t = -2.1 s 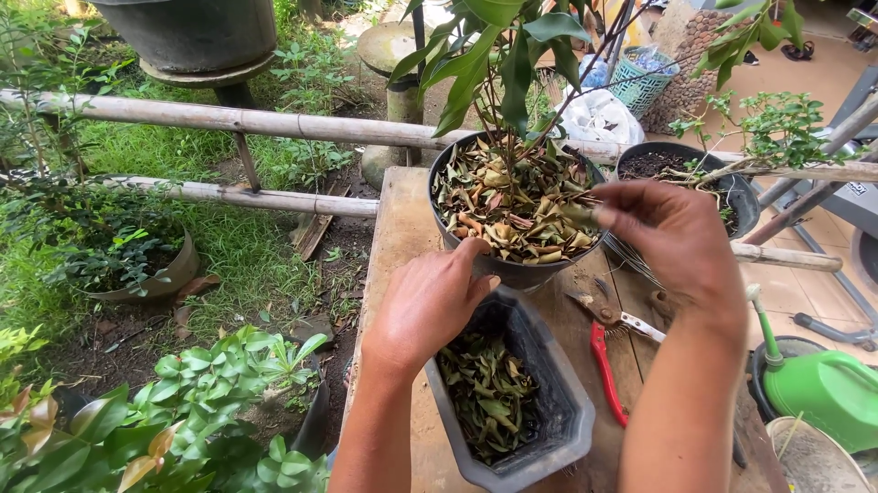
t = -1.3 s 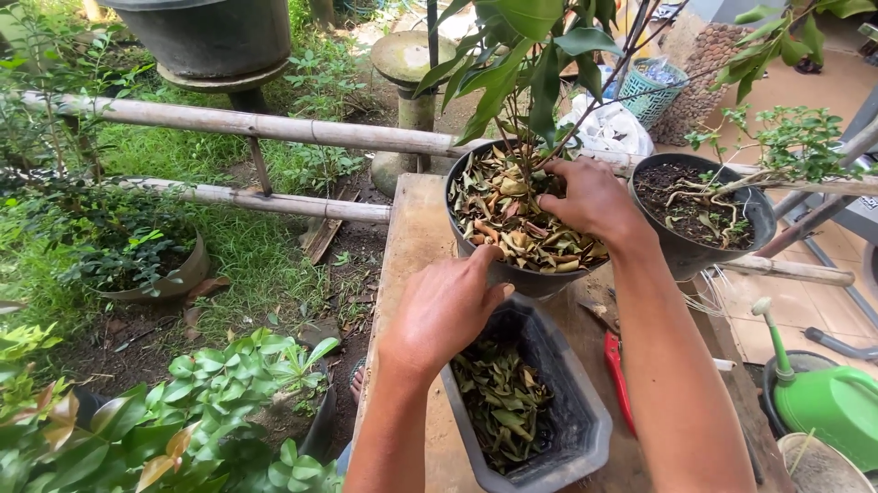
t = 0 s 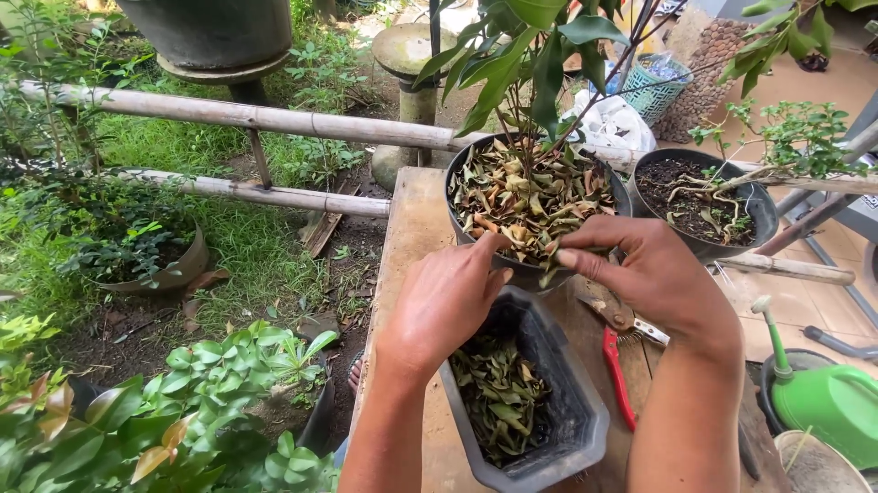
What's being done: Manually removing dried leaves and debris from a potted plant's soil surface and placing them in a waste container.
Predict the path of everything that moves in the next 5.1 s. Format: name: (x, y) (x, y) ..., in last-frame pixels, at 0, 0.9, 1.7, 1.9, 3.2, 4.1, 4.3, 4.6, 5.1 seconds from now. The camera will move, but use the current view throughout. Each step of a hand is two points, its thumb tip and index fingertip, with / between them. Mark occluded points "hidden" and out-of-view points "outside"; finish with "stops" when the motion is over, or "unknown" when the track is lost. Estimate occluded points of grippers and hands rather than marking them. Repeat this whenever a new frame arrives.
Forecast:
left hand: (505, 275)/(499, 249) (502, 266)/(505, 245) (516, 287)/(510, 252) (517, 289)/(510, 249) stops
right hand: (559, 263)/(550, 250) (579, 228)/(576, 209) (562, 240)/(567, 235) (570, 234)/(572, 234) (585, 203)/(587, 212) (582, 214)/(578, 208) (567, 208)/(572, 202) (577, 201)/(579, 205) (580, 237)/(579, 222)

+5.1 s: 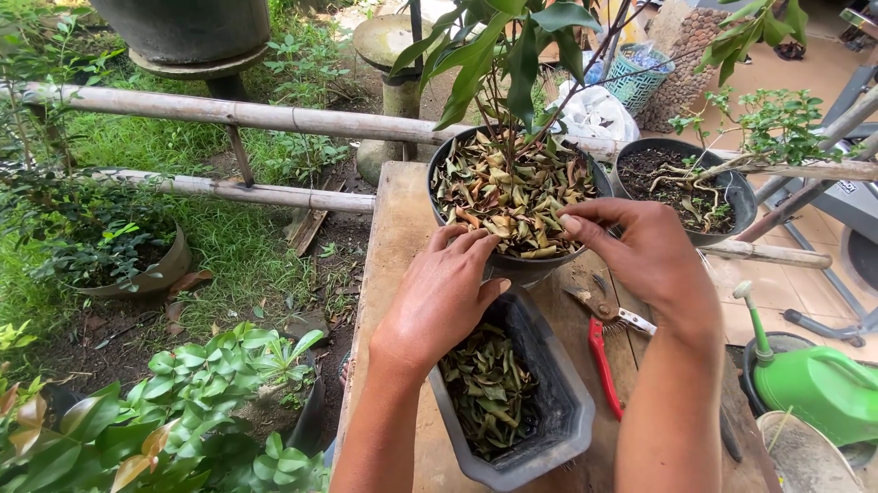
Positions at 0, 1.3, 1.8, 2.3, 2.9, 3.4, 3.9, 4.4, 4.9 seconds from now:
curled pale green dried leaf: hidden hidden (531, 221) (529, 271) hidden hidden hidden hidden hidden
right hand: (563, 228)/(562, 214) (555, 216)/(554, 221) (544, 214)/(546, 215) (531, 251)/(531, 262) (533, 230)/(545, 231) (558, 225)/(556, 229) (586, 213)/(580, 202) (577, 215)/(561, 198) (555, 216)/(559, 213)

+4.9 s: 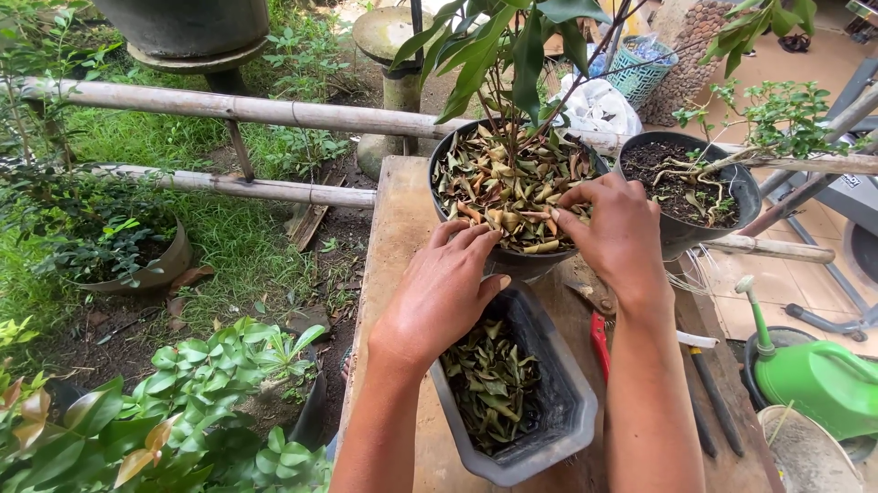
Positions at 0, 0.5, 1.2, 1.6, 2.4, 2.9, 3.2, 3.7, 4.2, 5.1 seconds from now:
right hand: (558, 212)/(563, 210) (541, 242)/(535, 226) (547, 215)/(541, 207) (524, 231)/(533, 201) (537, 208)/(541, 186) (535, 229)/(557, 185) (569, 196)/(574, 164) (539, 236)/(543, 191) (565, 221)/(560, 208) (570, 225)/(565, 221)

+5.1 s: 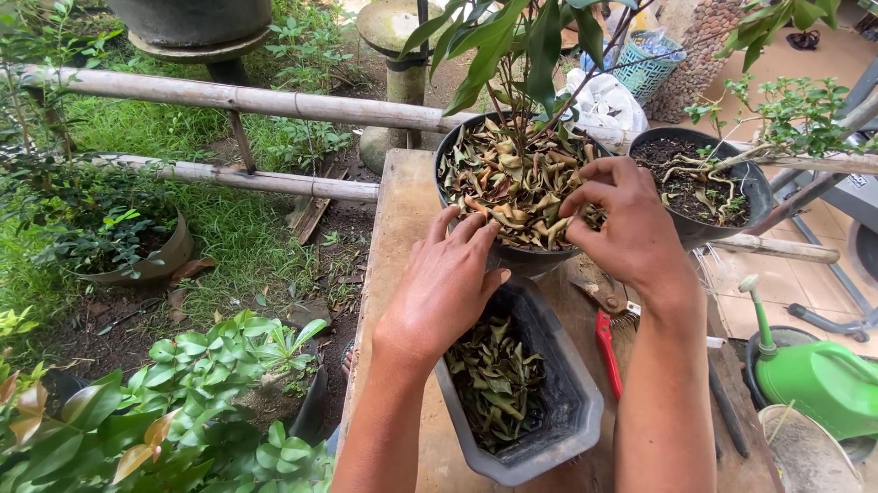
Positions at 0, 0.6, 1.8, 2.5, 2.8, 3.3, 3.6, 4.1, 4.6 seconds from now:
right hand: (576, 222)/(571, 217) (545, 221)/(557, 211) (566, 234)/(561, 221) (584, 208)/(562, 189) (581, 240)/(545, 221) (541, 212)/(536, 201) (558, 203)/(555, 189) (538, 223)/(550, 219) (541, 220)/(544, 219)

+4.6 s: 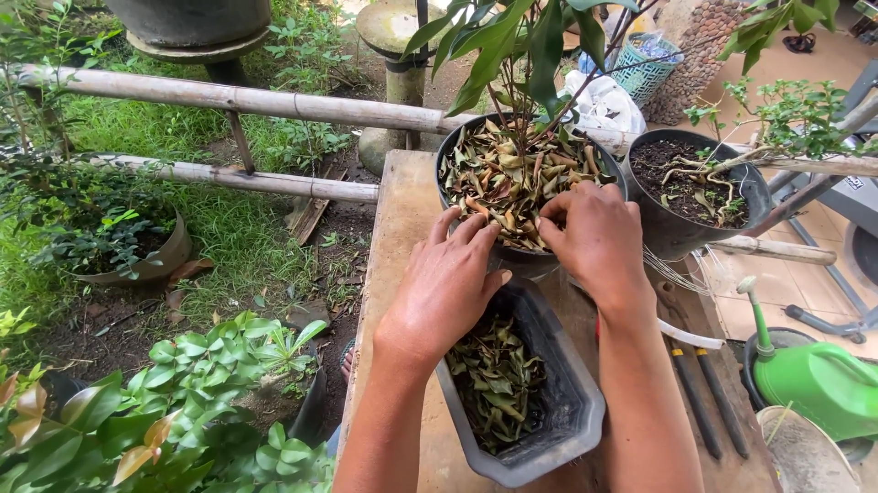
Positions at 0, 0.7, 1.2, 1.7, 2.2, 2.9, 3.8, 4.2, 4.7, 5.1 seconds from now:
left hand: (505, 277)/(496, 227) (509, 218)/(497, 198) (507, 227)/(499, 212) (517, 278)/(495, 273) (494, 246)/(490, 215) (498, 262)/(494, 236) (502, 258)/(497, 238) stops
right hand: (542, 221)/(544, 220) (534, 230)/(530, 223) (550, 248)/(542, 232) (552, 223)/(530, 193) (535, 217)/(511, 205) (516, 226)/(508, 214) (520, 231)/(511, 215) (550, 220)/(541, 201) (537, 222)/(534, 202) (535, 216)/(534, 199)

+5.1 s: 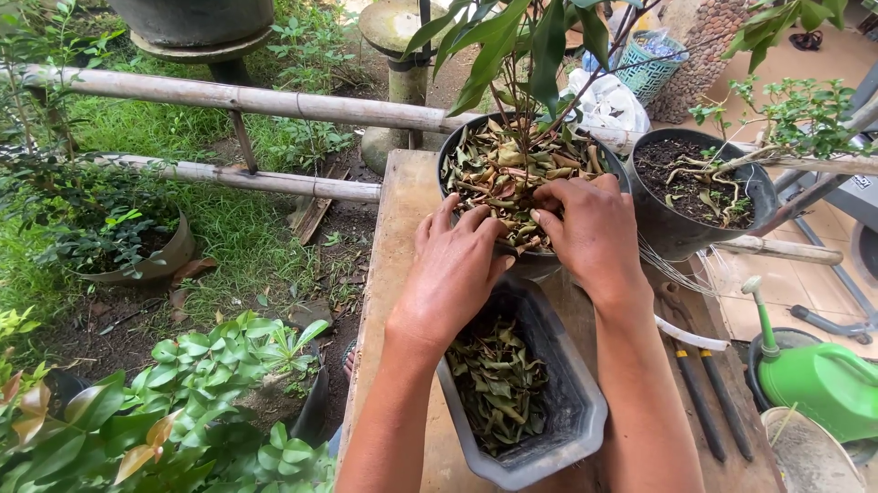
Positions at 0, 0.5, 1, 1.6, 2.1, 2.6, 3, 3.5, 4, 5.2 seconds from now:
left hand: (508, 264)/(501, 236) (507, 250)/(503, 238) (507, 224)/(504, 219) (495, 206)/(483, 208) (522, 280)/(502, 285) (479, 214)/(474, 221) (478, 208)/(481, 192) (541, 302)/(540, 267) (508, 273)/(503, 240) (508, 275)/(506, 240)
right hand: (538, 216)/(537, 199) (550, 196)/(549, 193) (562, 250)/(548, 234) (515, 219)/(518, 216) (556, 250)/(551, 241) (558, 252)/(551, 222) (564, 259)/(558, 216) (612, 219)/(613, 196) (576, 214)/(582, 174) (571, 207)/(563, 186)

